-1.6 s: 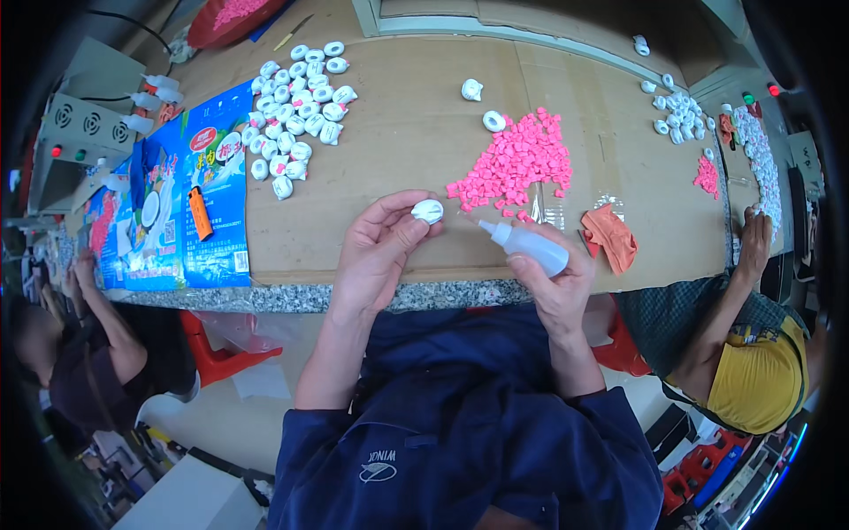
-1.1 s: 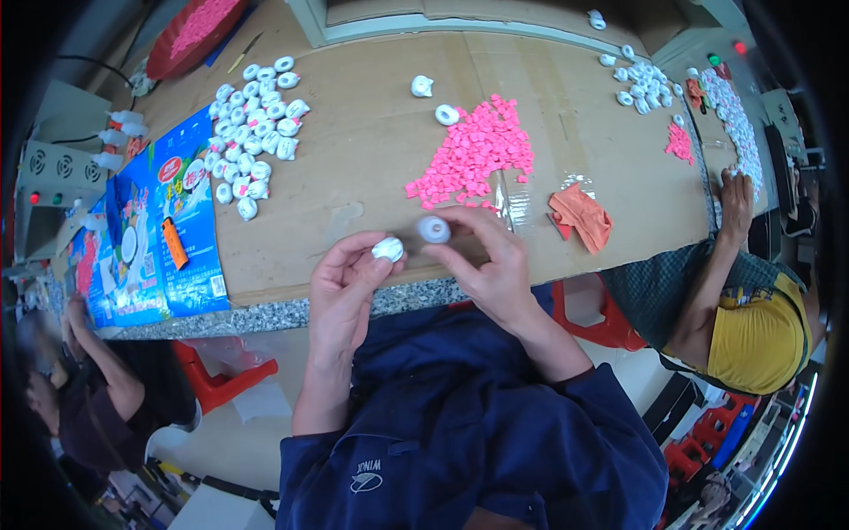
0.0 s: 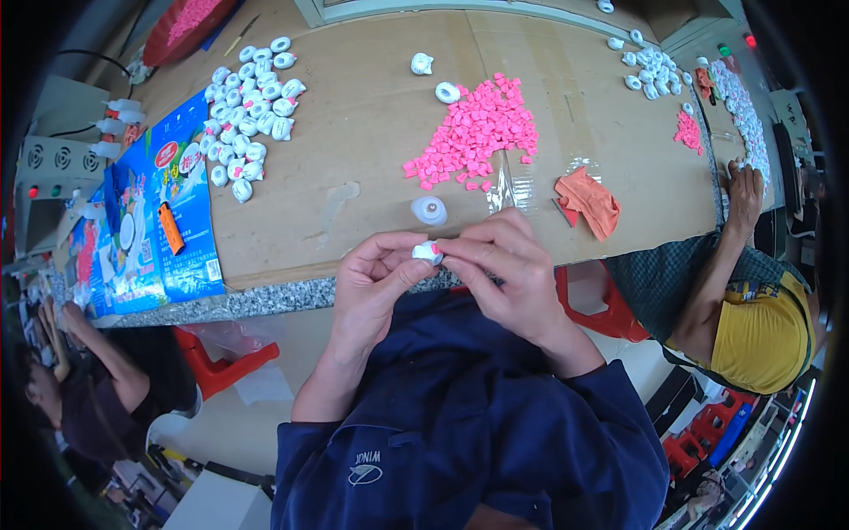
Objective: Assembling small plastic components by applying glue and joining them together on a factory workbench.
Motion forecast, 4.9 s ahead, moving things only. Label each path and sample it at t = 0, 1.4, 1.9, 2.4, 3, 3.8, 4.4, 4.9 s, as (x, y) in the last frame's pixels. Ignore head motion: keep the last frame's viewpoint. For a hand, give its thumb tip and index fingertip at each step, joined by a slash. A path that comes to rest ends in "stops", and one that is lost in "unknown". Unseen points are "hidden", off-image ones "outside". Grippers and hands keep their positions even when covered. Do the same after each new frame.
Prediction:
translucent glue bottle: (428, 209) (497, 220) (509, 238) (506, 240) (508, 236) (510, 235) (521, 225) (454, 206)
white plastic shell: (426, 252) (340, 117) stops
white plastic shell: (447, 93) (433, 140) (402, 209) (401, 209) (399, 210) (396, 211) (396, 213) (400, 234)
small pink plastic piece: (435, 248) (350, 122) stops
left hand: (424, 265)/(423, 237) (430, 157)/(436, 134) (396, 219)/(398, 189) (395, 218)/(397, 188) (394, 220)/(395, 195) (389, 220)/(394, 197) (391, 224)/(393, 194) (396, 250)/(396, 218)
right hand: (454, 263)/(449, 244) (480, 237)/(499, 192) (484, 253)/(492, 220) (484, 253)/(490, 224) (489, 246)/(492, 220) (488, 247)/(493, 218) (500, 242)/(509, 207) (472, 225)/(481, 192)

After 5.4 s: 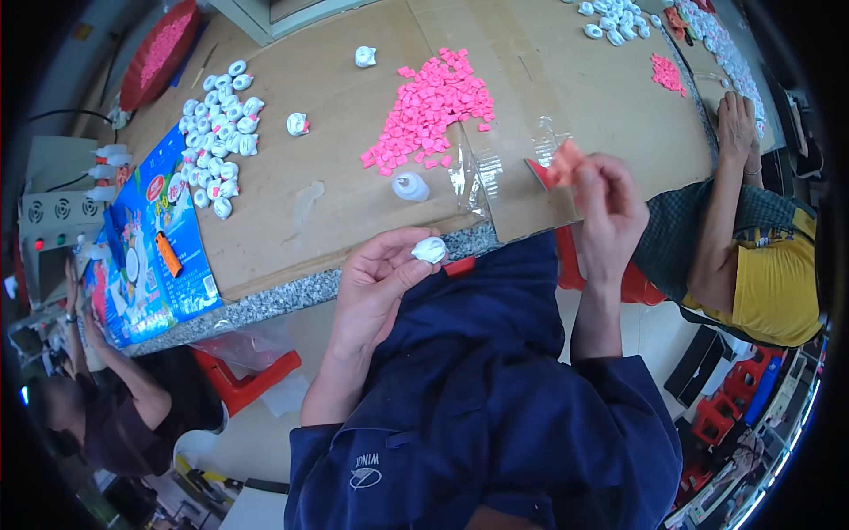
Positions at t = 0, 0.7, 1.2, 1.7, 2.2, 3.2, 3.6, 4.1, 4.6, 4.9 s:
white plastic shell: (428, 249) (449, 254) (431, 247) (430, 244) (437, 248) (422, 246) (421, 246) (426, 243) (405, 242) (314, 200)
small pink plastic piece: hidden hidden (440, 161) (455, 237) (446, 241) (429, 250) (429, 250) (428, 249) (401, 249) (310, 205)
left hand: (424, 266)/(425, 231) (443, 266)/(445, 236) (426, 262)/(428, 230) (429, 262)/(427, 228) (434, 260)/(437, 233) (430, 255)/(426, 227) (430, 257)/(427, 228) (427, 258)/(427, 227) (400, 253)/(401, 234) (318, 209)/(317, 197)
right hand: (585, 169)/(584, 163) (560, 168)/(573, 161) (454, 167)/(453, 154) (466, 232)/(467, 218) (453, 249)/(454, 236) (446, 250)/(440, 237) (446, 253)/(439, 238) (447, 253)/(441, 234) (458, 240)/(457, 217) (429, 216)/(430, 174)

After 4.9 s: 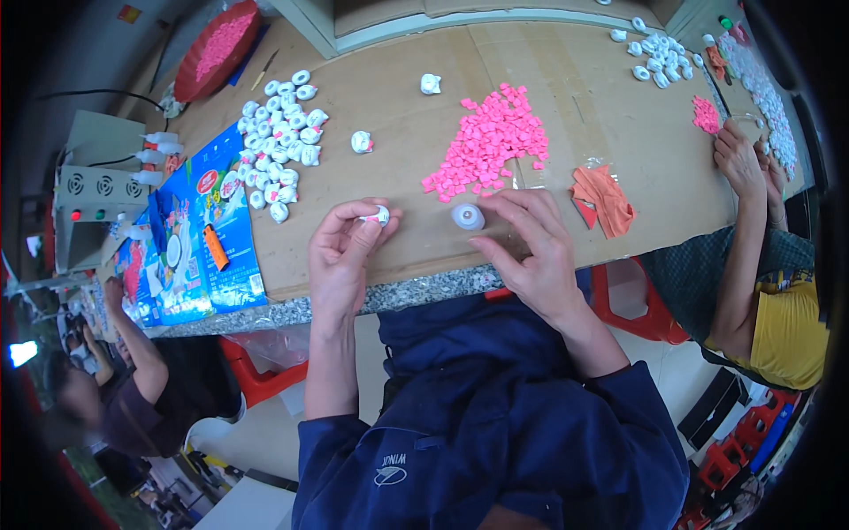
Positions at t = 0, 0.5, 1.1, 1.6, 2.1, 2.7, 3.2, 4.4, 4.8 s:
translucent glue bottle: (467, 216) (478, 219) (534, 206) (535, 205) (550, 231) (538, 259) (530, 253) (532, 245) (537, 247)
white plastic shell: (378, 216) (373, 200) (342, 176) stops
white plastic shell: (430, 83) (430, 83) (430, 83) (428, 151) (426, 228) (431, 227) (436, 230) hidden (435, 229)
small pink plastic piece: (373, 220) (369, 207) (343, 177) stops
left hand: (378, 224)/(379, 212) (371, 208)/(373, 200) (341, 181)/(344, 167) (446, 95)/(452, 79) (431, 243)/(432, 204) (435, 244)/(430, 206) (440, 245)/(436, 211) unknown
right hand: (483, 243)/(489, 204) (475, 229)/(479, 199) (526, 216)/(538, 188) (526, 218)/(535, 191) (540, 241)/(547, 199) (516, 274)/(523, 233) (511, 264)/(514, 231) (515, 255)/(520, 226) (517, 259)/(522, 226)

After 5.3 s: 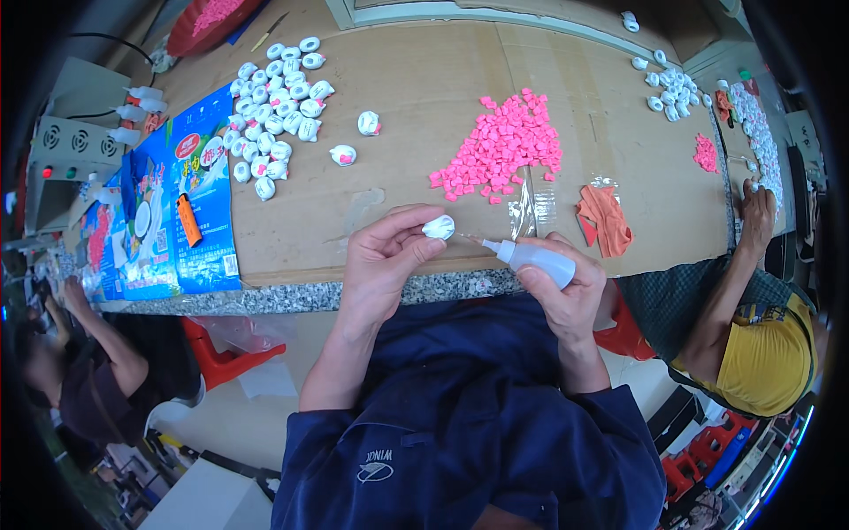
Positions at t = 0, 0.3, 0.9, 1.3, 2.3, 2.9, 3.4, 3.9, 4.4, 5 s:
translucent glue bottle: (539, 262) (526, 239) (462, 218) (462, 218) (462, 218) (462, 218) (463, 228) (538, 206) (531, 204) (537, 197)
white plastic shell: (439, 227) (432, 239) (439, 257) (463, 260) (468, 264) (357, 204) hidden hidden hidden hidden
small pink plastic piece: hidden hidden (492, 200) (479, 273) (476, 268) hidden hidden hidden hidden hidden
left hand: (439, 244)/(438, 208) (434, 257)/(431, 221) (437, 271)/(432, 243) (456, 274)/(460, 245) (463, 275)/(469, 249) (373, 211)/(367, 196) (373, 141)/(369, 108) outside outside outside
right hand: (517, 273)/(524, 242) (512, 252)/(521, 215) (513, 206)/(509, 194) (491, 270)/(491, 254) (485, 273)/(486, 257) (487, 244)/(496, 206) (463, 239)/(472, 212) (524, 217)/(542, 192) (516, 215)/(538, 185) (523, 212)/(543, 185)

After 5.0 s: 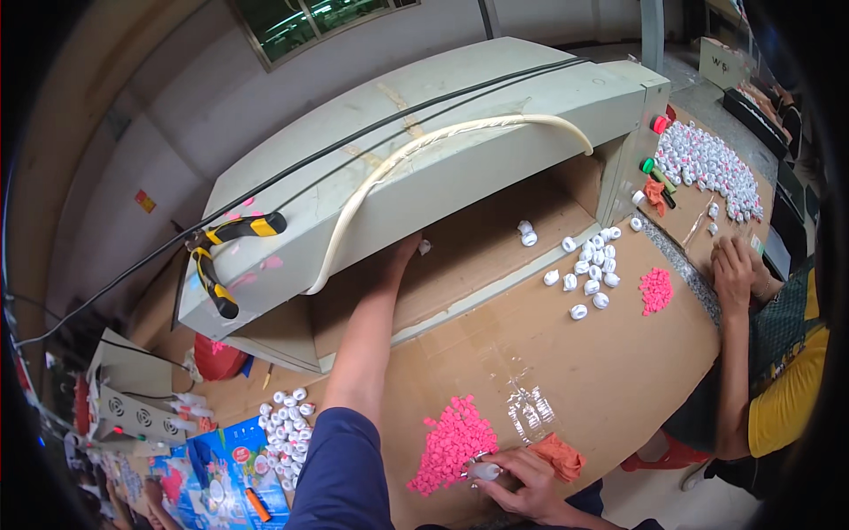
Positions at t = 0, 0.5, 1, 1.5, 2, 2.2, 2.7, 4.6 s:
translucent glue bottle: (484, 470) (480, 466) (467, 486) (464, 498) (462, 502) (463, 499) (463, 498) (455, 514)
handful of white plastic shells: hidden (388, 267) (381, 421) (378, 441) (380, 442) (380, 444) (385, 446) (388, 443)
left hand: (431, 212)/(412, 195) (397, 263)/(390, 261) (400, 410)/(389, 398) (404, 430)/(387, 414) (401, 433)/(386, 416) (399, 433)/(387, 417) (402, 438)/(393, 418) (382, 438)/(375, 415)
right hand: (478, 483)/(486, 461) (475, 476)/(483, 461) (464, 494)/(468, 478) (463, 504)/(464, 491) (461, 506)/(462, 494) (461, 505)/(462, 493) (459, 505)/(463, 492) (453, 520)/(454, 506)

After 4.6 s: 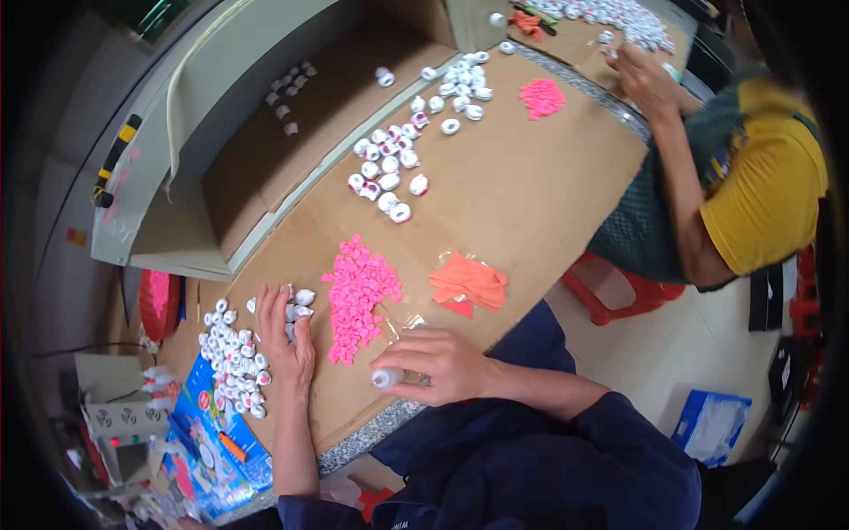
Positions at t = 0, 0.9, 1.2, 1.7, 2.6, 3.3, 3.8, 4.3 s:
translucent glue bottle: (387, 378) hidden hidden (370, 291) (372, 294) (366, 259) (371, 262) (378, 296)
white plastic shell with dark opening: hidden hidden hidden hidden (302, 237) (335, 220) (336, 224) (316, 218)
left hand: (299, 313)/(286, 290) (336, 152)/(330, 142) (279, 191)/(278, 167) (199, 217)/(194, 185) (298, 237)/(309, 198) (328, 233)/(336, 192) (320, 230)/(338, 210) (291, 202)/(337, 203)
right hand: (389, 387)/(379, 366) (357, 379)/(349, 356) (342, 305)/(339, 292) (371, 309)/(375, 294) (372, 315)/(378, 296) (368, 258)/(370, 256) (373, 264)/(375, 265) (378, 315)/(378, 294)

